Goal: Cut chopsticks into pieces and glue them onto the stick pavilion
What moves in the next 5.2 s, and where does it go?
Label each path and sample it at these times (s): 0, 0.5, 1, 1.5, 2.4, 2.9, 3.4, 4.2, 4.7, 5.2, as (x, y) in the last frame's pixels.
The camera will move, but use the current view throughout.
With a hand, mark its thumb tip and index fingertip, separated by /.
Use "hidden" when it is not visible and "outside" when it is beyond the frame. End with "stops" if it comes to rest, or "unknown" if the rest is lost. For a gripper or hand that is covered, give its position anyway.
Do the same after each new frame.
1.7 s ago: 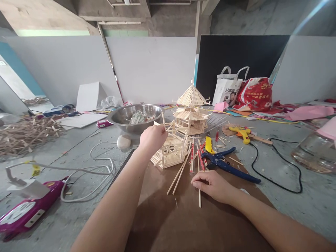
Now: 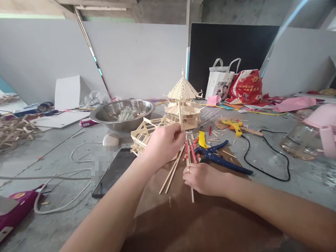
short wooden chopstick piece: (181, 119) (185, 125) (196, 140) (198, 147) (199, 149) (199, 151) stops
left hand: (181, 135)/(179, 143) (185, 138)/(182, 146) (193, 151)/(191, 157) (197, 157)/(193, 163) (194, 159)/(191, 162) (195, 160)/(193, 163) stops
right hand: (188, 183)/(190, 184) (219, 147)/(218, 150) (231, 150)/(226, 151) (196, 106)/(196, 107) (185, 105)/(185, 107) stops

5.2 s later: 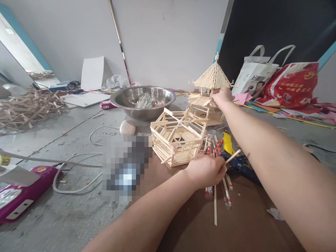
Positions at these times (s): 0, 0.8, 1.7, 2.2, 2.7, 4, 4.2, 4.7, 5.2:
short wooden chopstick piece: (232, 158) (231, 158) (229, 157) (229, 157) (226, 156) (229, 151) (231, 151) stops
small wooden stick offcut: hidden hidden hidden hidden hidden (239, 145) (238, 145) (238, 145) (252, 132)
left hand: (223, 168)/(218, 169) (223, 168)/(218, 169) (221, 166)/(217, 169) (221, 167)/(216, 168) (221, 165)/(215, 169) (227, 166)/(221, 172) (228, 166)/(222, 174) (235, 159)/(229, 164) (240, 158)/(232, 161)

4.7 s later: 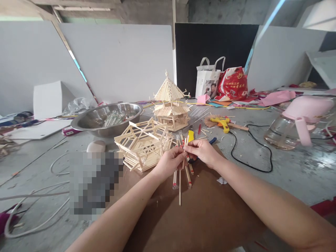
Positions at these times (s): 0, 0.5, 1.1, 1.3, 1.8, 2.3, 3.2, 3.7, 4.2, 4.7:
short wooden chopstick piece: (184, 150) (185, 149) (170, 155) (173, 154) (171, 157) (174, 163) (164, 149) (125, 119) (129, 121) (131, 122)
blue cutting pliers: (195, 156) (195, 156) (195, 156) (201, 154) (209, 116) (194, 136) (193, 146) (190, 150) (188, 151) (187, 153)
small wooden stick offcut: (187, 141) (201, 128) hidden hidden hidden hidden hidden hidden hidden hidden
left hand: (188, 153)/(187, 158) (190, 151)/(187, 155) (174, 157)/(173, 162) (177, 159)/(179, 161) (176, 160)/(178, 152) (181, 165)/(180, 168) (164, 153)/(168, 151) (129, 118)/(132, 125) (134, 122)/(136, 127) (134, 124)/(137, 128)
right hand: (184, 148)/(186, 153) (198, 133)/(199, 137) (208, 156)/(212, 153) (211, 164)/(212, 160) (217, 135)/(216, 134) (199, 150)/(196, 152) (193, 160)/(192, 148) (192, 162)/(190, 148) (192, 163)/(188, 149) (191, 166)/(187, 149)

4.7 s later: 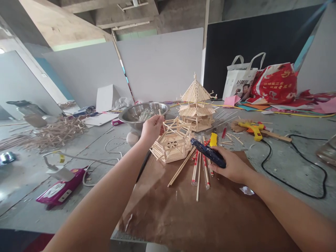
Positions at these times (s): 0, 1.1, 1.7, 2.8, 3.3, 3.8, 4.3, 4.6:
short wooden chopstick piece: (161, 117) (163, 119) (163, 119) (197, 146) (193, 157) (194, 160) (194, 160) (196, 153)
left hand: (163, 118)/(165, 123) (167, 124)/(166, 125) (166, 128)/(166, 125) (199, 150)/(205, 149) (198, 152)/(202, 157) (200, 155)/(201, 161) (198, 154)/(203, 159) (198, 152)/(202, 157)

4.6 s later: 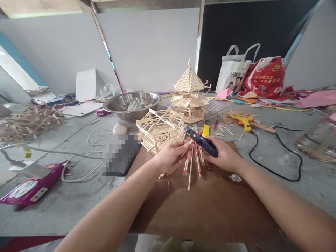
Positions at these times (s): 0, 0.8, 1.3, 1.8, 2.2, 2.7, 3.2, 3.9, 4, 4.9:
short wooden chopstick piece: (188, 145) (185, 143) (185, 135) (194, 143) (196, 149) (191, 139) stops
blue cutting pliers: (201, 141) (200, 143) (209, 132) (223, 127) (219, 130) (206, 137) (204, 138) stops
left hand: (190, 144)/(194, 149) (194, 146)/(196, 145) (189, 139)/(189, 144) (191, 144)/(188, 144) (195, 152)/(194, 153) (187, 144)/(188, 148) stops
right hand: (203, 155)/(202, 139) (203, 155)/(201, 140) (208, 146)/(208, 136) (211, 143)/(209, 143) (210, 145)/(209, 143) (210, 148)/(208, 134) (209, 149)/(207, 134) (208, 149)/(206, 139) stops

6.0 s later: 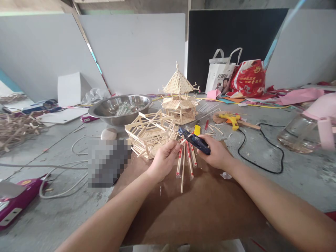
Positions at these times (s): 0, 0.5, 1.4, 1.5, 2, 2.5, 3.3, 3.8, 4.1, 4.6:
short wooden chopstick piece: (181, 142) (183, 140) (183, 140) (183, 140) (182, 140) (177, 140) (173, 139) (173, 136) (170, 135) (173, 147)
blue cutting pliers: (195, 140) (195, 138) (193, 140) (193, 140) (196, 144) (202, 134) (207, 125) (198, 141) (197, 138) (197, 137)
chopsticks in red-printed wrapper: (190, 159) (190, 159) (190, 159) (190, 159) (190, 159) (190, 159) (190, 159) (190, 159) (190, 159) (205, 162)
left hand: (180, 146)/(181, 153) (182, 144)/(180, 151) (184, 143)/(184, 148) (184, 143)/(185, 147) (183, 145)/(183, 147) (182, 143)/(183, 146) (177, 140)/(177, 139) (177, 140)/(177, 140) (174, 138)/(174, 138) (176, 150)/(174, 153)
right hand: (199, 151)/(196, 139) (198, 149)/(198, 142) (199, 141)/(202, 151) (199, 141)/(202, 151) (200, 141)/(209, 161) (205, 132)/(210, 145) (209, 129)/(217, 130) (199, 144)/(206, 136) (201, 144)/(198, 138) (199, 152)/(195, 155)

